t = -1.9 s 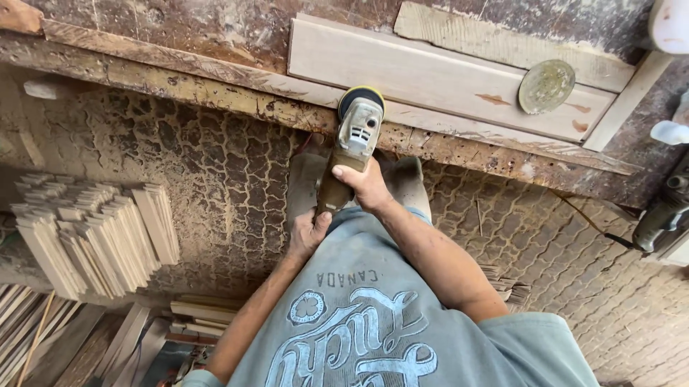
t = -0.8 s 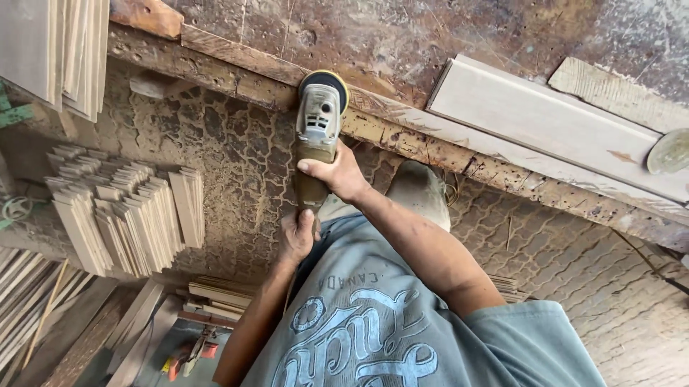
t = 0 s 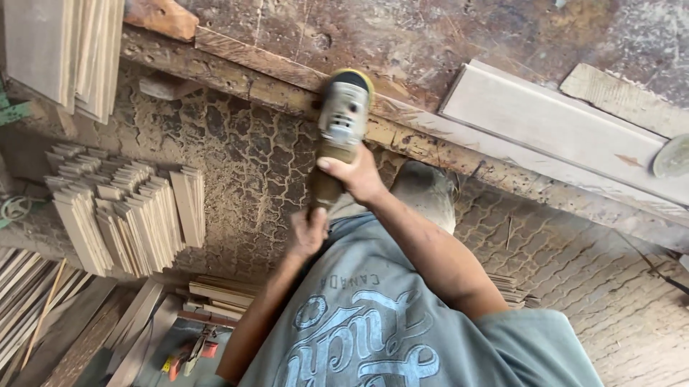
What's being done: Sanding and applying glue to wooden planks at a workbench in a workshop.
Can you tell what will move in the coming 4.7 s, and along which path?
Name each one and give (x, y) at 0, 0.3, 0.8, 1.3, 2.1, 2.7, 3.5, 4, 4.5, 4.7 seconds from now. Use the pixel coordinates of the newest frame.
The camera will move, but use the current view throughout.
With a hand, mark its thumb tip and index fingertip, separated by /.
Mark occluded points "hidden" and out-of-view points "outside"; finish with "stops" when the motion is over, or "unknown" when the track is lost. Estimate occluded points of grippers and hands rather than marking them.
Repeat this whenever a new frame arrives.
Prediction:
olive angle grinder with yellow pad: (338, 140) (334, 143) (368, 156) (349, 154) outside outside (508, 140) (295, 146) stops
left hand: (324, 210)/(327, 228) (319, 211)/(323, 231) (338, 213)/(336, 235) (322, 212)/(328, 236) (441, 241)/(430, 221) (417, 262)/(408, 237) (401, 158)/(370, 129) (477, 198)/(454, 189) (558, 335)/(564, 319) (585, 335)/(593, 326)
right hand: (319, 166)/(328, 150) (308, 169)/(319, 150) (336, 173)/(346, 158) (317, 175)/(330, 155) (508, 216)/(521, 208) (473, 212)/(479, 197) (477, 233)/(487, 224) (463, 268)/(457, 268) (544, 323)/(538, 309) (476, 293)/(470, 284)

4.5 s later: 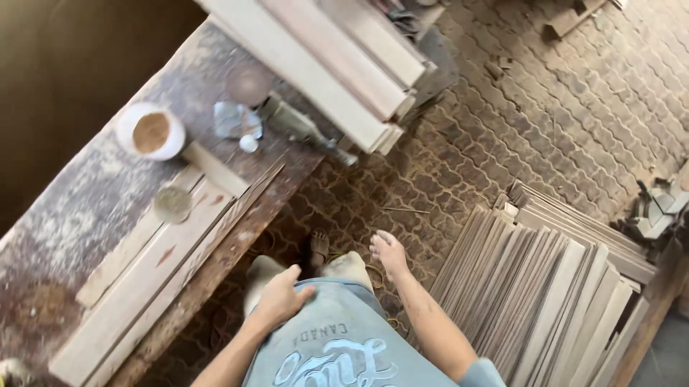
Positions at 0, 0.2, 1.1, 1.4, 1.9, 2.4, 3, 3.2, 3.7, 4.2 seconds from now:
square sandpaper sheet: hidden hidden hidden hidden (369, 21) (376, 139) (285, 369) outside outside outside
large metal scissors: (404, 22) (404, 22) (404, 22) (404, 22) (404, 22) (383, 69) (301, 382) outside outside outside
left hand: (311, 289)/(295, 282) (360, 218)/(351, 210) (319, 25)/(315, 24) (309, 21)/(313, 29) (348, 69)/(352, 71) (379, 176)/(381, 180) (335, 312)/(334, 322) outside/(292, 384) outside outside
right hand: (376, 240)/(378, 234) (397, 275)/(397, 273) (469, 173)/(466, 176) (450, 134)/(449, 141) (366, 84)/(370, 99) (407, 61)/(399, 60) (338, 338)/(333, 349) outside outside (153, 384)/(148, 362)

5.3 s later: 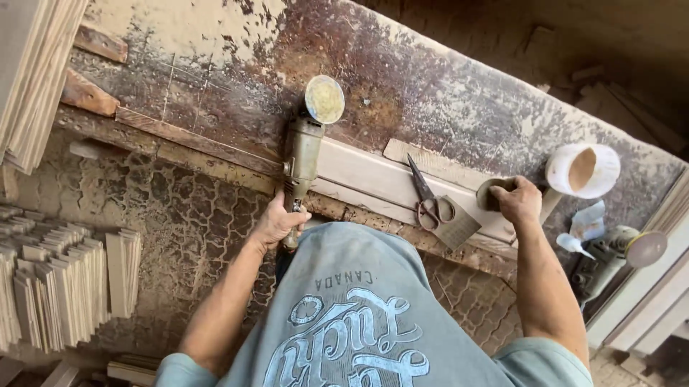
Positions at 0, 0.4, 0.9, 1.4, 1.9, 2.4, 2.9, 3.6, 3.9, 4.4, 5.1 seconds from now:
olive angle grinder with yellow pad: (305, 154) (301, 148) (303, 143) (318, 137) (314, 138) (311, 136) (306, 136) (308, 139) (308, 143) (296, 137) (277, 147)
worn round sanding disc: (495, 195) (392, 125) (360, 107) (362, 110) (361, 106) (358, 105) (355, 102) (358, 104) (357, 105) (398, 117) (415, 266)
left hand: (311, 215)/(302, 195) (307, 213)/(301, 207) (304, 215)/(295, 202) (308, 209)/(288, 188) (305, 208)/(288, 188) (304, 206)/(286, 187) (302, 208)/(283, 189) (302, 210)/(283, 190) (301, 211)/(282, 191) (302, 196)/(298, 185) (284, 214)/(279, 220)
right hand: (490, 188)/(504, 182) (403, 117)/(406, 113) (371, 119)/(364, 114) (367, 119)/(364, 117) (366, 116)/(363, 114) (363, 116)/(360, 113) (362, 115)/(360, 111) (365, 117)/(362, 113) (365, 117)/(361, 113) (407, 124)/(401, 121) (422, 282)/(424, 277)

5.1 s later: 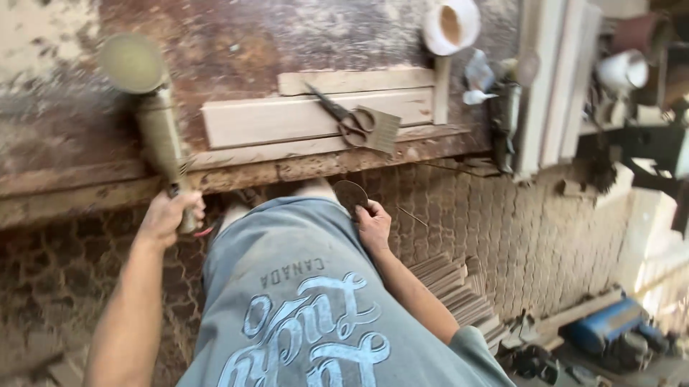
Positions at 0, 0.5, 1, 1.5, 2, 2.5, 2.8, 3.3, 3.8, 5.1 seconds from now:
olive angle grinder with yellow pad: (159, 129) (165, 111) (182, 108) stops
worn round sanding disc: (350, 198) (454, 148) stops
square sandpaper sheet: (376, 130) (376, 130) (439, 111) (438, 102) (423, 123) (356, 83) (268, 76) (3, 78) (17, 1) outside
large metal scissors: (343, 117) (343, 117) (373, 113) (363, 105) (336, 127) (307, 140) (204, 119) outside (25, 26) (9, 15)
left hand: (196, 192)/(194, 201) (201, 185)/(190, 195) (363, 115)/(349, 125) (332, 134)/(330, 133) (315, 153)/(315, 147) (303, 178)/(293, 177) (246, 144)/(242, 146) (97, 119)/(99, 129) (94, 44)/(81, 50) (68, 33)/(71, 52)
right hand: (359, 204)/(360, 199) (461, 158)/(456, 158) (416, 138)/(417, 134) (421, 139)/(424, 125) (399, 134)/(404, 118) (363, 100)/(361, 95) (306, 93)/(301, 83) (149, 101)/(149, 89) (149, 34)/(165, 39) (160, 30)/(172, 35)

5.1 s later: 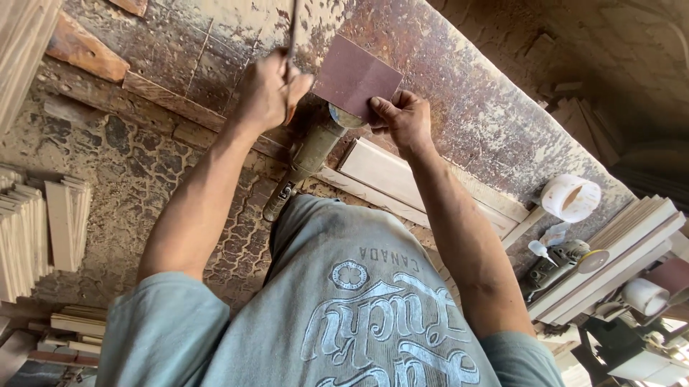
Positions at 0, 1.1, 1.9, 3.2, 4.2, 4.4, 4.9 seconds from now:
square sandpaper sheet: (357, 80) (363, 88) (362, 90) (363, 89) (368, 98) (366, 99) (440, 129)
large metal scissors: (290, 67) (313, 124) (314, 126) (315, 122) (330, 107) (323, 109) (250, 76)
left hand: (305, 68)/(295, 81) (305, 155)/(304, 147) (301, 152)/(300, 146) (303, 150)/(299, 148) (321, 127)/(313, 129) (323, 122)/(315, 128) (253, 117)/(244, 119)
right hand: (374, 101)/(378, 106) (380, 103)/(389, 118) (378, 104)/(387, 119) (377, 105)/(384, 117) (373, 109)/(380, 120) (371, 110)/(377, 119) (438, 148)/(447, 143)

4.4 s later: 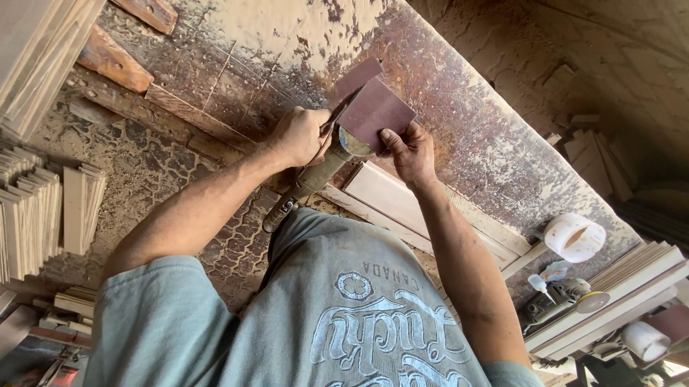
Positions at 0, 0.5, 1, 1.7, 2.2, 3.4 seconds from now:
olive angle grinder with yellow pad: (320, 172) (320, 172) (326, 171) (391, 225) stops
square sandpaper sheet: (376, 114) (450, 147) (468, 154) stops
large metal scissors: (332, 123) (263, 86) (250, 109) stops
small white glue bottle: (537, 284) (537, 284) (537, 284) (537, 284) (533, 294) (470, 303)
left hand: (331, 136)/(323, 140) (263, 127)/(255, 128) (319, 187)/(307, 166) (408, 238)/(399, 242) (550, 372)/(555, 347) (524, 373)/(500, 356)
right hand: (379, 128)/(384, 137) (445, 168)/(454, 164) (407, 219)/(423, 207) (573, 349)/(576, 348) (579, 349)/(580, 355) outside/(562, 385)

